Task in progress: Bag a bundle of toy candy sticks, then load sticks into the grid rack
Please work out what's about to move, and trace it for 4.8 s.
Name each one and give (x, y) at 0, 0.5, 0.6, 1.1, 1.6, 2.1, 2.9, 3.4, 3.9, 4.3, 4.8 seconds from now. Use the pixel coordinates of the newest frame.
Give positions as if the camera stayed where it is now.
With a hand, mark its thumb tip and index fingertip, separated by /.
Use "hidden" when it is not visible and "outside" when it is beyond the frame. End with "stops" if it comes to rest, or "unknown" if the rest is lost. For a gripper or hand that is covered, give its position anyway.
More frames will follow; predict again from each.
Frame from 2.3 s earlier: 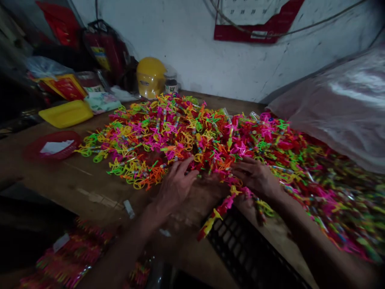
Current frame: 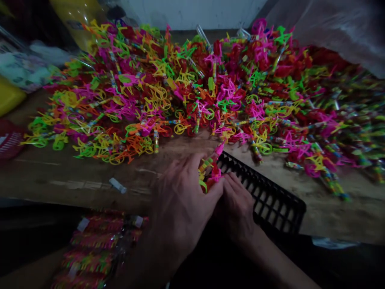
candy stick with orange and red toy: hidden hidden hidden hidden hidden (204, 181) (203, 192) (203, 192) hidden hidden hidden
candy stick with pink toy and green wheels: (211, 173) (204, 175) (204, 174) (206, 175) (206, 173) (196, 181) (145, 217) (171, 230) (189, 208) (197, 210) (209, 221)
candy stick with yellow and red toy: (203, 175) (197, 175) (197, 173) (197, 175) (199, 174) (195, 177) (121, 223) (142, 268) (158, 254) (154, 231) (136, 237)
left hand: (217, 178)/(209, 159) (218, 180)/(209, 162) (218, 179)/(209, 161) (212, 181)/(206, 162) (217, 180)/(209, 161) (216, 190)/(204, 163) (109, 194)/(135, 191) (125, 249)/(144, 222) (152, 264)/(160, 220) (154, 234)/(158, 197) unknown
right hand: (216, 189)/(211, 194) (213, 188)/(211, 193) (213, 189)/(210, 192) (220, 175)/(219, 169) (223, 186)/(217, 177) (209, 182)/(206, 181) (215, 217)/(209, 198) (190, 232)/(189, 228) (199, 232)/(198, 235) (214, 241)/(214, 244) unknown

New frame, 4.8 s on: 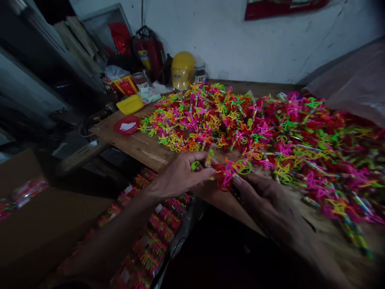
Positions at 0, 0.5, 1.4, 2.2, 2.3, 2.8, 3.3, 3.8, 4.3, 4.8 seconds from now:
candy stick with pink toy and green wheels: (235, 169) (225, 176) (229, 173) (230, 175) (229, 178) (239, 172) (245, 175) (243, 187) (276, 198) (275, 210)
candy stick with yellow and red toy: (209, 166) (201, 172) (204, 168) (203, 173) (205, 174) (212, 177) (215, 179) (222, 181) (218, 186) (249, 205)
left hand: (216, 169)/(217, 167) (209, 173)/(212, 171) (214, 169)/(211, 170) (212, 166)/(207, 164) (212, 166)/(209, 165) (216, 170)/(215, 171) (224, 168)/(221, 169) (231, 175)/(225, 173) (220, 186)/(221, 173) (267, 210)/(265, 210)
right hand: (235, 178)/(226, 187) (229, 188)/(227, 192) (230, 181)/(229, 186) (228, 188)/(223, 178) (228, 189)/(224, 176) (236, 189)/(233, 176) (242, 184)/(236, 181) (245, 193)/(240, 179) (275, 200)/(274, 193) (275, 214)/(273, 197)

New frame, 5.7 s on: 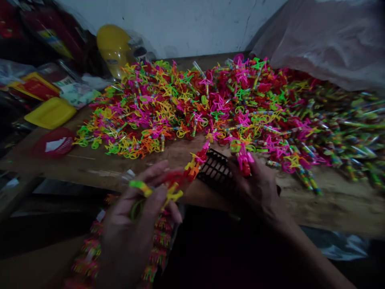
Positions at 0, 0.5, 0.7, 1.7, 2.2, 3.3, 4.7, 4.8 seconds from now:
candy stick with pink toy and green wheels: (242, 157) (219, 146) (214, 147) (211, 151) stops
candy stick with yellow and red toy: (167, 191) (166, 170) (166, 163) (152, 212) (210, 195) (233, 185) (212, 172) (213, 173)
left hand: (173, 183)/(168, 165) (166, 163)/(170, 157) (164, 156)/(168, 149) (155, 195)/(163, 154) (173, 167)/(181, 153) (180, 155)/(182, 146) (212, 171)/(209, 137) (215, 170)/(211, 136)
right hand: (234, 166)/(233, 162) (217, 154)/(214, 152) (216, 155)/(212, 152) (176, 195)/(154, 174) (220, 197)/(212, 185) (226, 190)/(222, 184) (212, 186)/(206, 185) (213, 186)/(206, 185)

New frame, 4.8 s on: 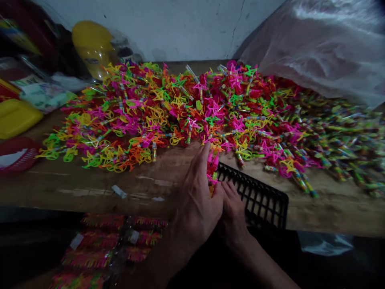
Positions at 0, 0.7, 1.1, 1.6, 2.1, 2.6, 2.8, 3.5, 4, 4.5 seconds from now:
candy stick with yellow and red toy: (213, 183) (209, 193) (206, 199) stops
candy stick with pink and lime toy: hidden hidden hidden (202, 124) (255, 157) (223, 159) (222, 161) (213, 164) (215, 166) (218, 168)
candy stick with orange toy and pink wheels: hidden hidden hidden (137, 132) (157, 123) (193, 130) (192, 131) (196, 136) (210, 114) (248, 157)
left hand: (216, 181)/(211, 143) (217, 174)/(198, 137) (155, 144)/(152, 147) (147, 142)/(149, 137) (167, 132)/(162, 129) (204, 138)/(201, 144) (204, 140)/(206, 144) (209, 146)/(210, 147) (230, 126)/(227, 98) (206, 203)/(177, 162)
right hand: (214, 198)/(206, 197) (241, 156)/(236, 153) (183, 130)/(197, 132) (200, 129)/(200, 131) (246, 167)/(248, 164) (222, 164)/(215, 161) (219, 165)/(213, 163) (214, 167)/(212, 169) (228, 153)/(220, 137) (256, 175)/(256, 173)

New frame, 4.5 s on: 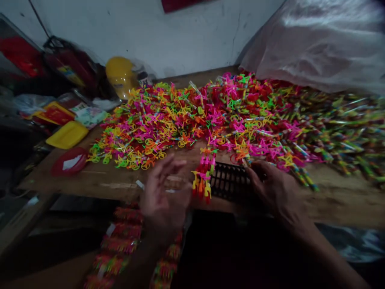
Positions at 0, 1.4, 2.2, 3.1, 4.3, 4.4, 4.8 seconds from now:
black plastic grid rack: (238, 183) (241, 195) (240, 190) (239, 181) stops
candy stick with orange toy and pink wheels: (244, 154) (247, 172) (247, 172) (247, 172) (224, 183) stops
left hand: (197, 182)/(177, 156) (196, 185)/(202, 182) (201, 185)/(201, 187) (212, 176)/(214, 153) (210, 169)/(210, 150) (209, 169)/(211, 150) (225, 179)/(226, 172)
right hand: (248, 168)/(249, 168) (212, 192)/(211, 191) (211, 191)/(209, 191) (234, 190)/(232, 187) (225, 188)/(218, 184) (225, 190)/(218, 184) (222, 192)/(218, 189)

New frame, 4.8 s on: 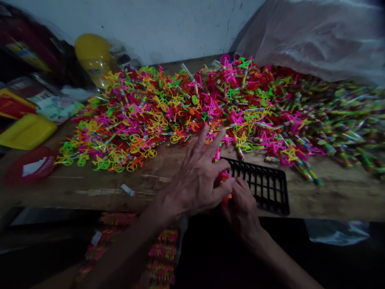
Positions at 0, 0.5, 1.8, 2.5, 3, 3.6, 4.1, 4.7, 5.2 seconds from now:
candy stick with orange toy and pink wheels: (226, 183) (224, 183) hidden (202, 191) stops
candy stick with pink and yellow-green toy: hidden hidden (248, 135) (263, 127) (261, 159) (237, 159) (219, 156) (213, 160) (212, 159)
candy stick with yellow and pink toy: hidden hidden hidden hidden (218, 131) (211, 106) (176, 110) (184, 120) (179, 114)
left hand: (230, 180)/(231, 172) (228, 182)/(229, 176) (212, 168)/(220, 141) (204, 128)/(204, 126) (210, 137)/(218, 129) (213, 112)/(215, 109) (172, 106)/(173, 114) (181, 113)/(182, 118) (186, 104)/(183, 108)
right hand: (225, 194)/(220, 191) (221, 193)/(218, 186) (242, 151)/(238, 153) (252, 124)/(251, 119) (267, 166)/(263, 164) (234, 166)/(230, 169) (219, 164)/(215, 168) (213, 165)/(211, 167) (226, 156)/(221, 154)

